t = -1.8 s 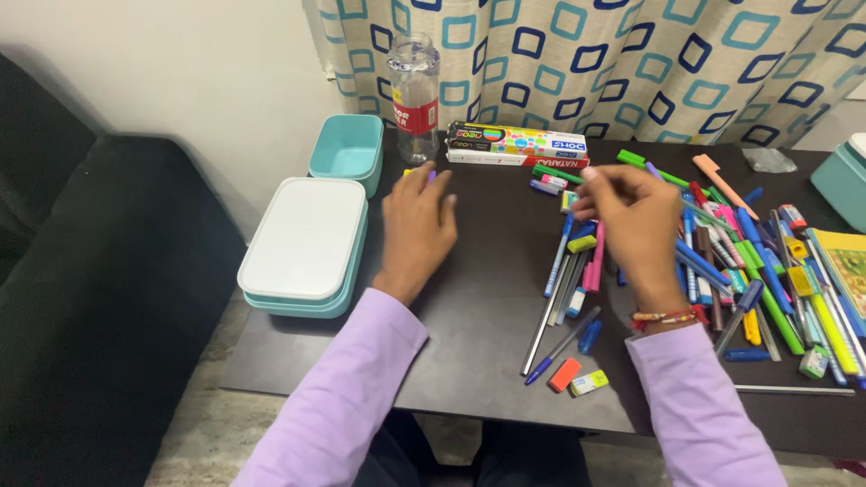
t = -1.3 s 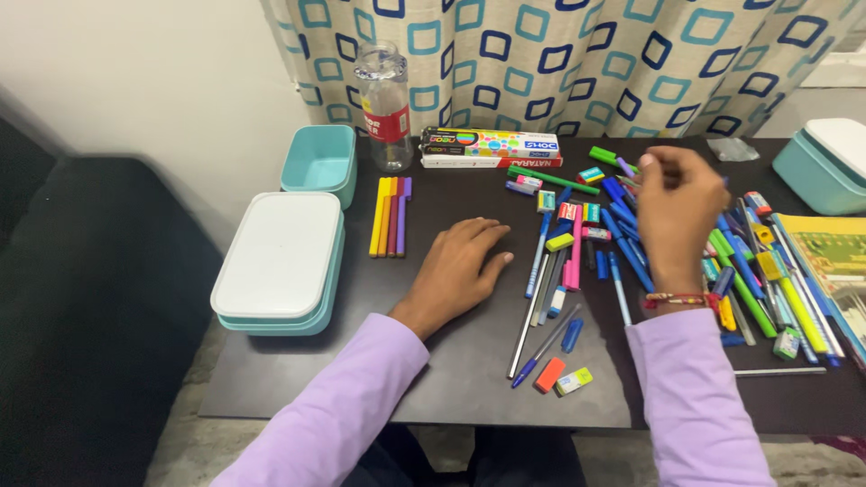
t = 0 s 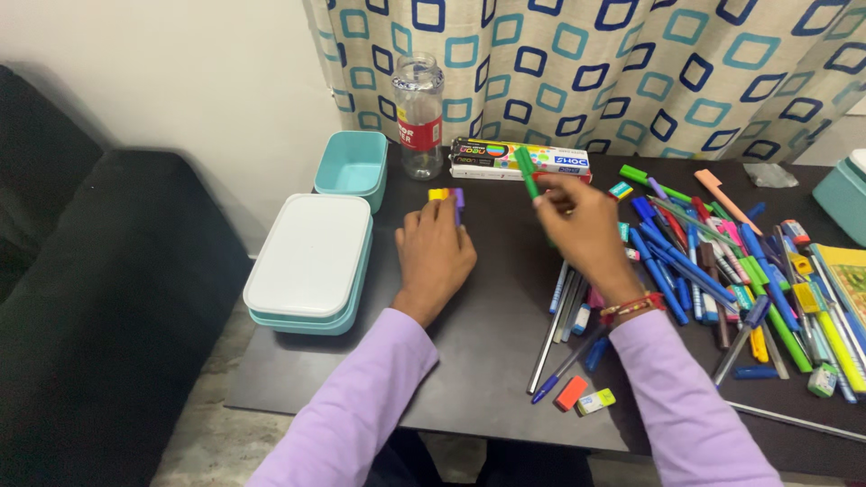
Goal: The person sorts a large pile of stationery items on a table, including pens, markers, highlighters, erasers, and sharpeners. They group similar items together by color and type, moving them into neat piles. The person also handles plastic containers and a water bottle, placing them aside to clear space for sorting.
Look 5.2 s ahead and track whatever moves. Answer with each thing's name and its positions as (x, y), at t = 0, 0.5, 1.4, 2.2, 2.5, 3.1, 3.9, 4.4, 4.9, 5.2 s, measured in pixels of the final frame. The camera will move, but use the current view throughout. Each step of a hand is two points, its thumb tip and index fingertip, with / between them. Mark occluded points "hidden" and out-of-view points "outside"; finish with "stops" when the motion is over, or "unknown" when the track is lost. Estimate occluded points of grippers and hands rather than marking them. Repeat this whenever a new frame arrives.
dark green marker pen: (532, 181) (514, 246) (502, 255) (493, 256) (493, 255) (485, 251) (473, 240) (502, 239) stops
left hand: (460, 230)/(449, 198) (469, 223)/(464, 188) (468, 228)/(465, 195) (470, 236)/(469, 195) (469, 234)/(470, 195) (464, 236)/(473, 203) (455, 229)/(464, 194) (452, 228)/(461, 195) (463, 212)/(455, 184) (446, 199)/(444, 180)
right hand: (540, 201)/(542, 180) (512, 253)/(517, 230) (502, 260)/(499, 240) (491, 252)/(490, 236) (503, 308)/(490, 242) (492, 301)/(482, 241) (477, 285)/(472, 241) (537, 222)/(545, 196) (695, 165)/(698, 157) (684, 195)/(679, 184)

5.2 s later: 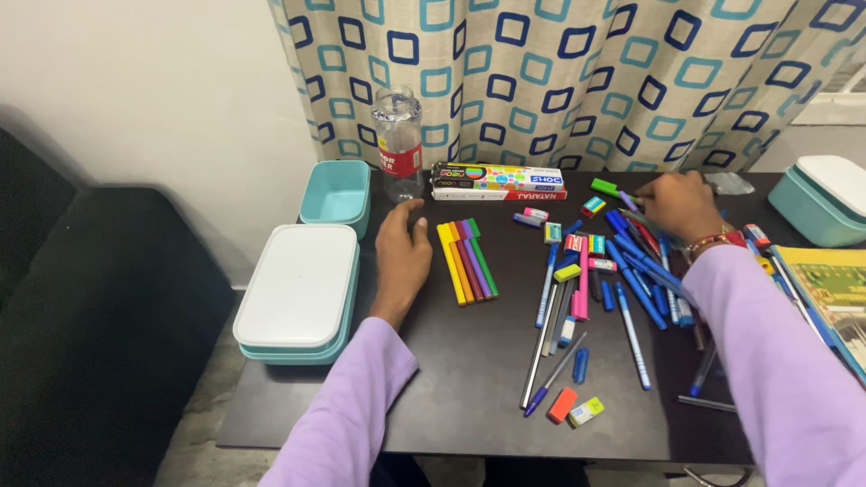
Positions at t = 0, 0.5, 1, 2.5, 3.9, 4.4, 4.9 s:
light green marker pen: (622, 193) (637, 171) (544, 206) (498, 271) (486, 267) stops
left hand: (422, 220)/(419, 202) (433, 226)/(428, 207) (431, 225)/(432, 211) (456, 235)/(455, 201) (455, 250)/(474, 216) (453, 251)/(472, 227) (452, 251)/(468, 210)
right hand: (644, 204)/(638, 194) (651, 170)/(653, 167) (550, 206)/(541, 196) (496, 273)/(499, 260) (484, 264)/(485, 252) (482, 263)/(482, 254) (481, 309)/(483, 258)

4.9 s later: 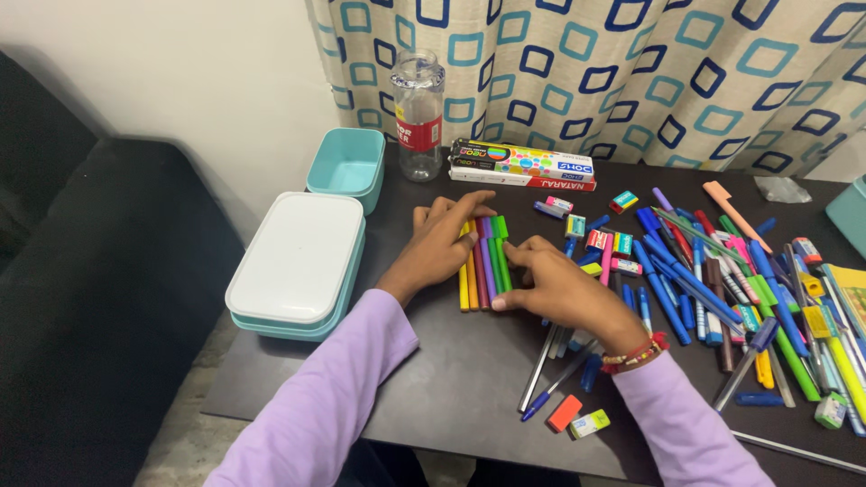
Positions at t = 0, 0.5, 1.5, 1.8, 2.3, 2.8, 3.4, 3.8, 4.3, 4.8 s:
light green marker pen: (503, 261) (501, 262) (487, 248) stops
peach marker pen: (736, 216) (736, 216) (736, 216) (736, 216) (729, 201) (744, 171) (533, 236) (512, 256) (512, 263) (498, 259)
left hand: (471, 240)/(493, 197) (470, 238)/(489, 195) (464, 212)/(465, 178) (468, 206)/(466, 180) (466, 198)/(464, 183) (461, 199)/(463, 183) (464, 207)/(464, 189) (472, 222)/(477, 196) (468, 222)/(479, 192) (472, 229)/(482, 195)
right hand: (495, 305)/(503, 250) (492, 321)/(498, 252) (507, 262)/(520, 224) (673, 176)/(683, 173) (717, 194)/(760, 200) (734, 171)/(748, 168) (522, 224)/(533, 214) (502, 244)/(514, 237) (501, 254)/(509, 240) (491, 247)/(493, 234)

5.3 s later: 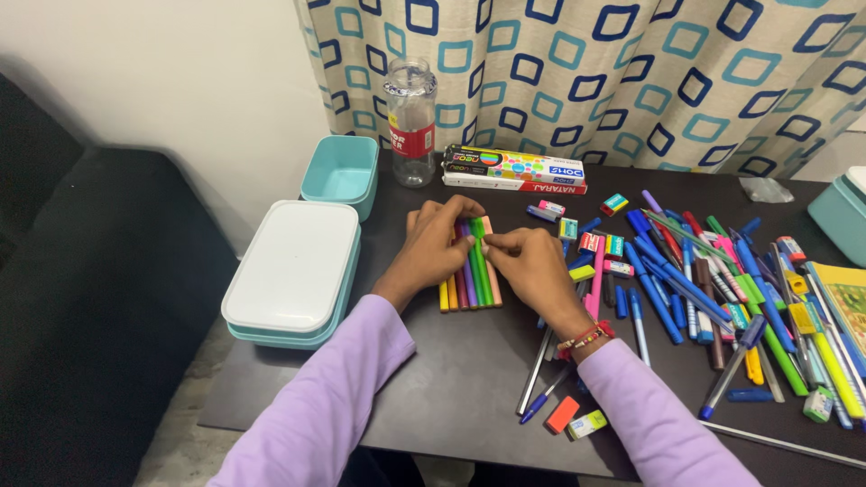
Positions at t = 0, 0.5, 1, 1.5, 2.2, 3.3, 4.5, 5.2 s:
dark blue marker pen: (645, 235) (645, 235) (645, 235) (645, 235) (644, 240) (685, 169) (505, 275) (485, 276)
left hand: (472, 242)/(480, 213) (475, 244)/(479, 220) (457, 229)/(469, 199) (474, 224)/(475, 195) (486, 230)/(486, 197) (446, 208)/(445, 183) (459, 233)/(464, 195) (461, 238)/(465, 193)
right hand: (485, 247)/(488, 236) (488, 245)/(494, 235) (529, 221)/(534, 215) (716, 178)/(719, 181) (636, 276)/(656, 250) (679, 170)/(692, 170) (505, 248)/(510, 229) (493, 318)/(476, 251)

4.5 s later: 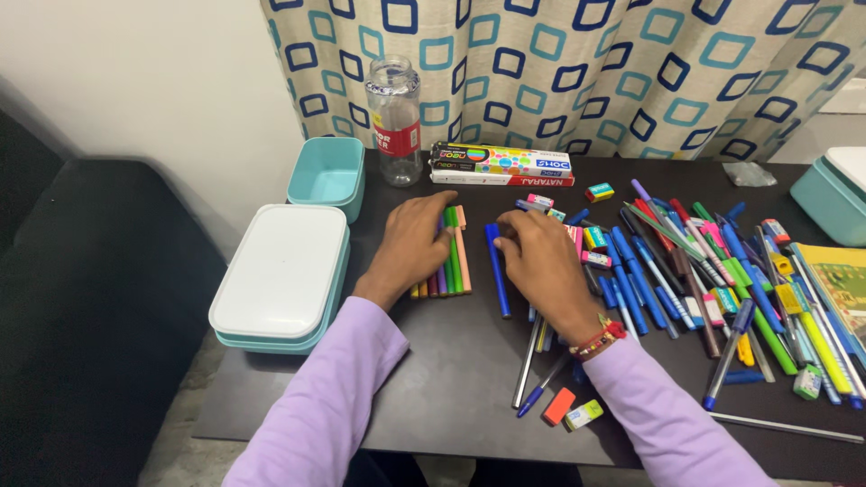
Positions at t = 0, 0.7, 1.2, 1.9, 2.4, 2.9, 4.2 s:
dark blue marker pen: (498, 271) (477, 272) (479, 270) (489, 250) (487, 254) (486, 250) (475, 263)
left hand: (450, 231)/(453, 192) (452, 235)/(453, 190) (451, 235)/(456, 192) (459, 237)/(454, 189) (458, 236)/(454, 191) (462, 240)/(459, 193) (469, 232)/(463, 205)
right hand: (496, 243)/(501, 224) (488, 314)/(468, 248) (480, 310)/(472, 245) (498, 269)/(492, 244) (495, 272)/(489, 248) (494, 268)/(487, 245) (474, 266)/(470, 251)

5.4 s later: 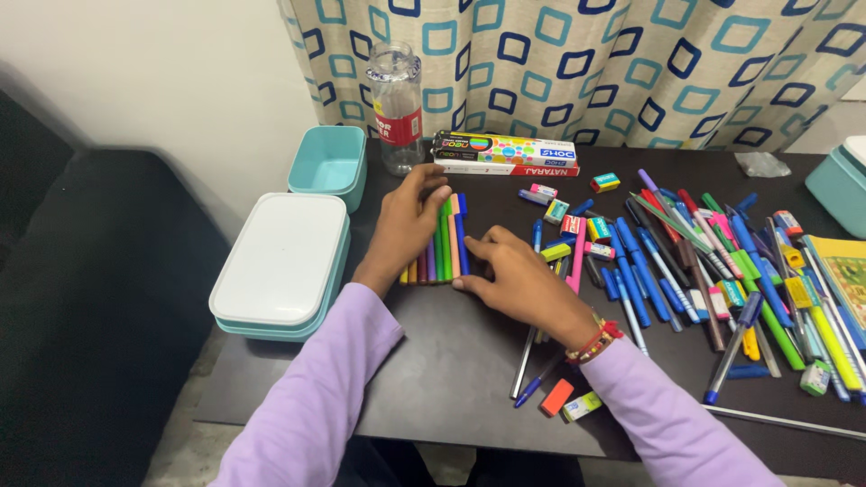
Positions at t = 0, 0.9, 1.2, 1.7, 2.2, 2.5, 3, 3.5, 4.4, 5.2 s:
dark blue marker pen: (461, 238) (484, 245) stops
dark brown marker pen: (705, 300) (705, 300) (705, 300) (705, 300) (694, 273) (714, 267) (554, 195) (525, 204) (501, 256) (495, 258)
left hand: (447, 191)/(440, 169) (438, 176)/(435, 168) (440, 178)/(437, 169) (480, 208)/(478, 189) (512, 255)/(505, 208) (464, 258)/(460, 234) (480, 275)/(488, 238) (471, 215)/(463, 173) (466, 218)/(465, 191) (473, 229)/(476, 204)
right hand: (454, 288)/(464, 247) (761, 178)/(758, 182) (733, 280)/(769, 233) (714, 270)/(731, 228) (674, 278)/(695, 275) (713, 248)/(729, 245) (555, 181)/(541, 190) (517, 210)/(525, 198) (487, 240)/(497, 224) (486, 231)/(492, 219)

